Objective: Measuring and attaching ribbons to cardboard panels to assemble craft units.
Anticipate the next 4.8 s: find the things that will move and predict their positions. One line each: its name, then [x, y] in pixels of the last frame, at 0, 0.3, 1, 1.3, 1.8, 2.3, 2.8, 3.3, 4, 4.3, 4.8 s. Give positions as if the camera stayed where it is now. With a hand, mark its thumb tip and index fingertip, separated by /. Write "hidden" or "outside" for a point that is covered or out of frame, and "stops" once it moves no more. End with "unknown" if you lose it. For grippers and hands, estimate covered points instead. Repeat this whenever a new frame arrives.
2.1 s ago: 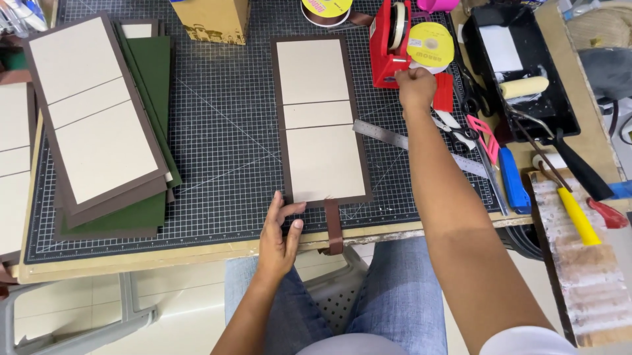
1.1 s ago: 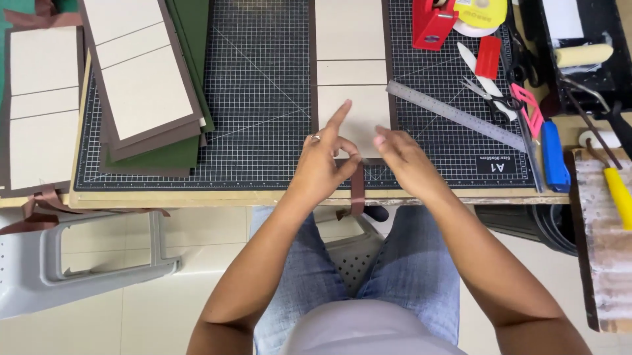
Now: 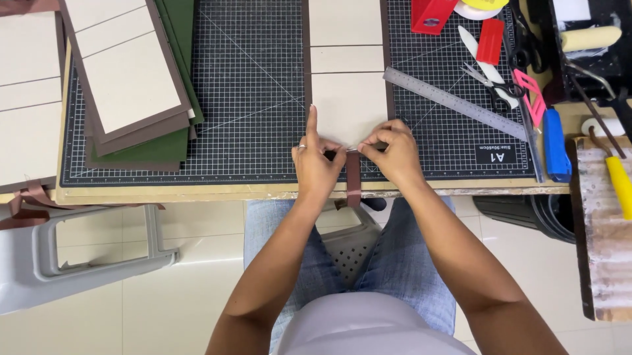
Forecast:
cream cardboard panel with brown border: [348, 63] [348, 63] [348, 63] [348, 63] [348, 63] [348, 63] [348, 63] [348, 63] [348, 63] [345, 62] [326, 105]
brown satin ribbon: [354, 182] [354, 182] [354, 182] [354, 182] [354, 182] [354, 182] [354, 182] [354, 182] [354, 182] [354, 182] [302, 211]
steel ruler: [455, 104] [455, 104] [455, 104] [455, 104] [455, 104] [455, 104] [455, 104] [457, 103] [473, 93] stops
left hand: [342, 152]/[310, 111] [342, 153]/[311, 108] [343, 151]/[319, 108] [343, 153]/[319, 109] [341, 149]/[303, 109] [331, 144]/[303, 110] [339, 147]/[302, 111] [322, 149]/[297, 115] [297, 140]/[278, 110] [291, 132]/[271, 107] [262, 146]/[205, 134]
right hand: [363, 147]/[366, 144] [363, 148]/[366, 145] [361, 148]/[364, 146] [361, 148]/[374, 137] [359, 145]/[377, 125] [352, 148]/[372, 125] [361, 147]/[378, 124] [453, 110]/[467, 107] [403, 118]/[416, 119] [387, 120]/[396, 117] [383, 138]/[406, 126]

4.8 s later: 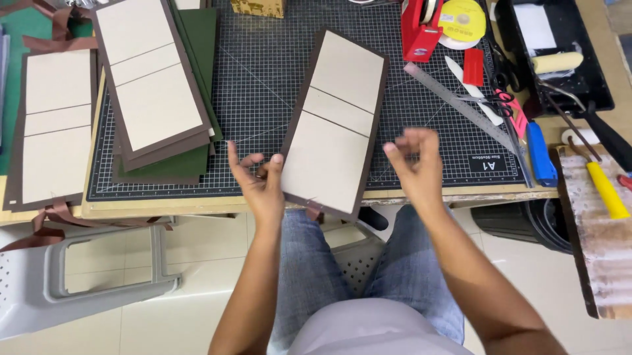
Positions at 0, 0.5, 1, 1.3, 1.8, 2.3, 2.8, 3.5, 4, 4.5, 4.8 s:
cream cardboard panel with brown border: [336, 118] [365, 240] [379, 69] [351, 111] [350, 97] [353, 92] stops
brown satin ribbon: [315, 213] [255, 270] outside [300, 9] stops
steel ruler: [461, 107] [461, 107] [461, 107] [461, 107] [463, 103] [455, 132] [466, 177] [448, 168] [429, 152] [435, 155] [437, 154]
left hand: [277, 156]/[227, 145] [276, 190]/[243, 141] [222, 176]/[173, 134] [334, 200]/[295, 144] [338, 187]/[317, 134] [340, 180]/[317, 128] [343, 177]/[321, 128] [342, 175]/[324, 132] [357, 175]/[351, 140] [358, 172]/[359, 140] [357, 176]/[361, 142]
right hand: [387, 145]/[407, 134] [330, 204]/[328, 204] [429, 7]/[439, 6] [390, 70]/[387, 73] [444, 98]/[451, 94] [458, 142]/[463, 132] [452, 212]/[463, 174] [450, 183]/[443, 168] [430, 168]/[428, 146] [435, 167]/[433, 154] [438, 165]/[435, 154]

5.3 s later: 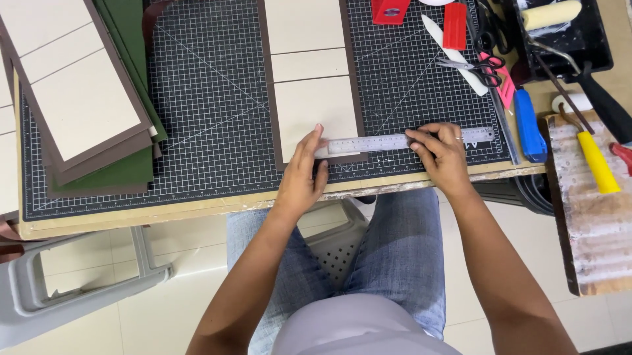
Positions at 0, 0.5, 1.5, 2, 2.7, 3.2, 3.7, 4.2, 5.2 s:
right hand: [414, 143]/[408, 131] [414, 143]/[408, 133] [414, 143]/[406, 132] [415, 143]/[407, 132] [415, 143]/[408, 132] [414, 143]/[407, 132] [414, 143]/[407, 132] [414, 144]/[406, 132] [420, 140]/[420, 121]

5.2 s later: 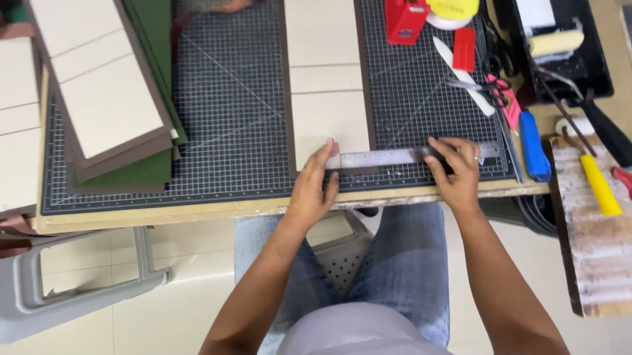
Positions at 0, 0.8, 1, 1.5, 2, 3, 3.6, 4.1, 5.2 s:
brown satin ribbon: hidden outside outside outside outside [474, 195] [463, 154] [484, 221] [393, 217]
left hand: [335, 175]/[331, 138] [248, 155]/[215, 126] [251, 156]/[214, 126] [256, 159]/[220, 127] [230, 144]/[192, 111] [409, 220]/[433, 147] [369, 163]/[370, 119] [411, 198]/[410, 177] [401, 186]/[359, 135]
right hand: [429, 157]/[430, 140] outside outside unknown

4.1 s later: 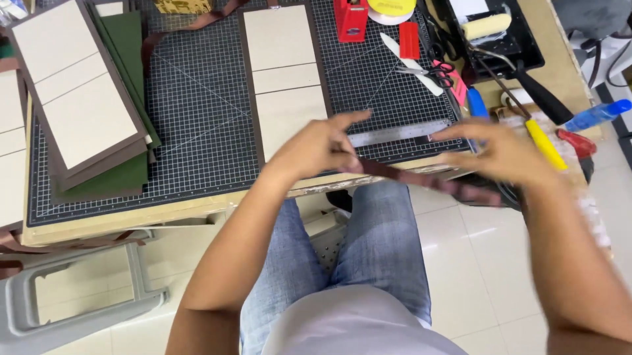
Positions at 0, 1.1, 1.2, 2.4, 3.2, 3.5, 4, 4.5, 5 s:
brown satin ribbon: [420, 179] [347, 190] [367, 182] [357, 171] [354, 167] [349, 172] [339, 181] [317, 197] [319, 198]
long thin glue brush: [502, 85] [502, 85] [502, 85] outside outside outside [406, 117] [318, 154] [327, 158]
left hand: [358, 169]/[356, 151] [347, 158]/[307, 119] [347, 160]/[308, 117] [311, 152]/[282, 120] [313, 151]/[287, 120] [311, 154]/[282, 119] [304, 158]/[265, 120] [297, 174]/[247, 134] [296, 177]/[247, 137]
right hand: [445, 166]/[434, 141] [361, 176]/[355, 172] [394, 160]/[391, 157] outside outside outside [415, 124]/[402, 121] [324, 157]/[317, 154] [328, 158]/[320, 156]

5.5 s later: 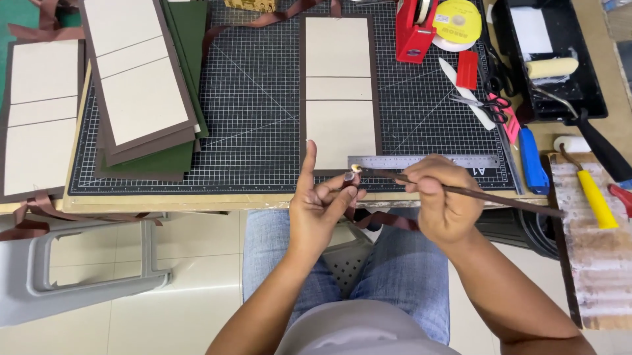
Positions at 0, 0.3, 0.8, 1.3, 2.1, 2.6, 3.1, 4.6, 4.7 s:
brown satin ribbon: [382, 218] [382, 218] [381, 219] [380, 218] [382, 218] [382, 219] [387, 218] [363, 223] [358, 225]
long thin glue brush: [456, 191] [455, 190] [451, 187] [444, 188] [461, 190] [496, 167] [600, 124] [559, 130] [559, 130]
left hand: [354, 192]/[312, 145] [351, 192]/[310, 147] [349, 192]/[310, 147] [350, 193]/[311, 147] [350, 191]/[314, 149] [346, 190]/[310, 147] [347, 193]/[305, 146] [358, 220]/[300, 149] [357, 224]/[303, 149]
right hand: [419, 179]/[403, 175] [416, 178]/[400, 174] [417, 179]/[403, 175] [412, 179]/[400, 176] [432, 181]/[413, 179] [478, 160]/[460, 158] [622, 123]/[594, 121] [354, 223]/[330, 208] [354, 226]/[336, 212]

